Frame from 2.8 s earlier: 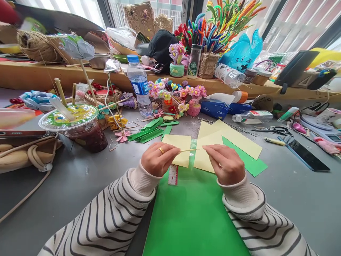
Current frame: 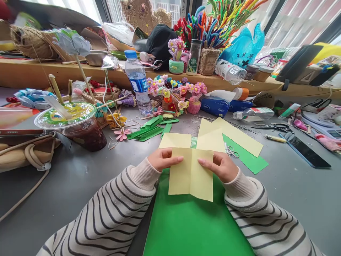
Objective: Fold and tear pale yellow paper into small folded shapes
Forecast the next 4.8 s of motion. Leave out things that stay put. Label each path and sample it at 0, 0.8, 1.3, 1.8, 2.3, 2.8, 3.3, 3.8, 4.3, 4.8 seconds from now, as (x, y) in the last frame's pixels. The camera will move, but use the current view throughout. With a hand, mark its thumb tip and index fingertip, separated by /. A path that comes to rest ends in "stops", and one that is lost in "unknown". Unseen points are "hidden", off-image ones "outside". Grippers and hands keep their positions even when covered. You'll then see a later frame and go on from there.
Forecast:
creased pale yellow paper: (191, 174) (195, 183) (194, 185) (194, 187) (195, 189) (195, 189) (193, 188) (192, 189) (189, 189) (186, 169)
left hand: (185, 159)/(188, 156) (192, 163)/(189, 165) (190, 163)/(192, 164) (190, 164)/(192, 161) (190, 165)/(194, 165) (190, 166)/(194, 168) (190, 164)/(190, 164) (192, 163)/(193, 164) (190, 162)/(191, 165) (181, 148)/(180, 148)
right hand: (200, 160)/(195, 159) (196, 158)/(196, 163) (196, 159)/(196, 163) (196, 160)/(195, 164) (195, 161)/(195, 166) (195, 161)/(195, 167) (195, 162)/(194, 166) (195, 163)/(194, 167) (194, 164)/(194, 168) (196, 161)/(187, 169)

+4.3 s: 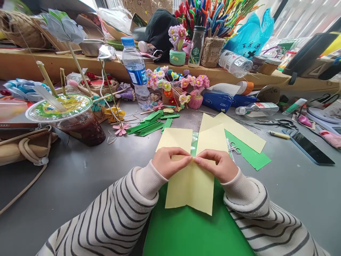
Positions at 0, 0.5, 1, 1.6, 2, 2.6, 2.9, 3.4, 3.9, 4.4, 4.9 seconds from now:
creased pale yellow paper: (190, 185) (187, 165) (185, 165) (189, 163) (190, 157) (197, 158) (195, 157) (196, 161) (196, 174) (193, 164) (193, 175)
left hand: (192, 158)/(192, 160) (182, 143)/(181, 144) (178, 134)/(184, 140) (186, 150)/(185, 152) (180, 143)/(179, 143) (200, 171)/(198, 145) (202, 170)/(198, 143) (207, 176)/(199, 146) (208, 175)/(204, 154) (193, 157)/(191, 151) (194, 160)/(193, 156)
right hand: (195, 160)/(195, 164) (198, 157)/(188, 165) (190, 168)/(192, 172) (199, 157)/(196, 160) (205, 150)/(202, 153) (207, 151)/(201, 151) (206, 164)/(200, 151) (202, 156)/(206, 162) (203, 158)/(209, 165) (203, 151)/(203, 152) (199, 158)/(198, 160)

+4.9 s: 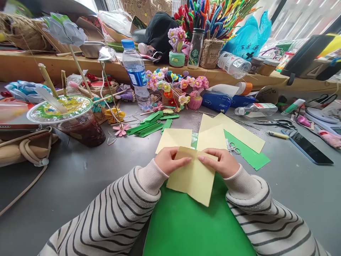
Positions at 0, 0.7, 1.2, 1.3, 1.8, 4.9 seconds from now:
creased pale yellow paper: (192, 175) (198, 183) (199, 185) (199, 185) (197, 187) (177, 165)
left hand: (193, 160)/(192, 156) (192, 159)/(192, 160) (192, 161)/(193, 163) (192, 161)/(193, 163) (191, 162)/(188, 170) (172, 148)/(160, 161)
right hand: (199, 158)/(198, 161) (198, 157)/(197, 160) (198, 157)/(197, 162) (198, 157)/(198, 162) (196, 159)/(196, 163) (242, 190)/(228, 172)

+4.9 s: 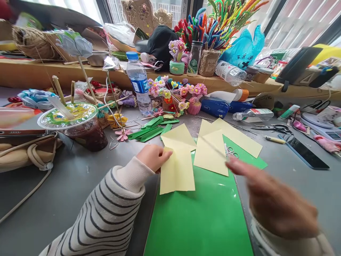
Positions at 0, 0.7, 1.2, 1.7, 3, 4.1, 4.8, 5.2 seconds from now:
creased pale yellow paper: (177, 169) (179, 177) (179, 177) (179, 177) (177, 179) (178, 180) (181, 182) (182, 183)
small pink patterned ruler: (214, 149) (186, 179) stops
left hand: (173, 153)/(161, 165) (179, 154)/(167, 162) stops
right hand: (239, 193)/(226, 176) (186, 193)/(186, 163) (184, 191)/(185, 162) (183, 192)/(185, 162) (185, 191)/(184, 162) (185, 191)/(184, 164) stops

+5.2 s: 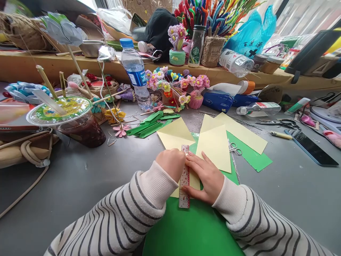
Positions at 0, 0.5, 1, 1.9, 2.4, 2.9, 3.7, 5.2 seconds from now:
creased pale yellow paper: (182, 181) (188, 179) (188, 162) (187, 167) (187, 171) (180, 164) (168, 153) (181, 150)
pale yellow paper half: hidden hidden hidden (195, 177) (195, 179) (194, 178) (190, 191) (203, 167)
small pink patterned ruler: (185, 177) (185, 177) (187, 176) (185, 152) (185, 163) (184, 174) (180, 195) hidden
left hand: (182, 156)/(179, 165) (177, 165)/(173, 173) (173, 176)/(180, 181) (172, 186)/(179, 199) (168, 192)/(175, 206) unknown
right hand: (185, 189)/(184, 161) (185, 190)/(184, 159) (186, 188)/(188, 153) (186, 187)/(188, 152) (185, 194)/(186, 155) (185, 196)/(186, 154) (188, 204)/(176, 177) (210, 153)/(210, 153)

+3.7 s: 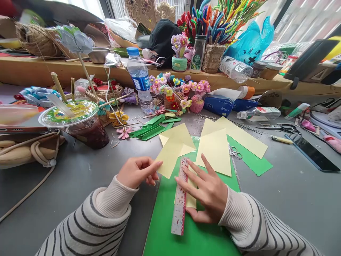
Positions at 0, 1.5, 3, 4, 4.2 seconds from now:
creased pale yellow paper: (170, 155) (182, 152) (192, 166) (187, 162) (188, 162)
pale yellow paper half: (191, 193) (204, 169) (196, 157) (215, 144) (221, 133)
left hand: (165, 163)/(156, 174) (176, 165)/(178, 172) (181, 166)/(179, 164) (177, 163)/(175, 170) (177, 162)/(175, 171)
right hand: (189, 207)/(177, 180) (210, 156)/(211, 156) (206, 160)/(209, 168) (229, 146)/(228, 147) (232, 146)/(233, 143)

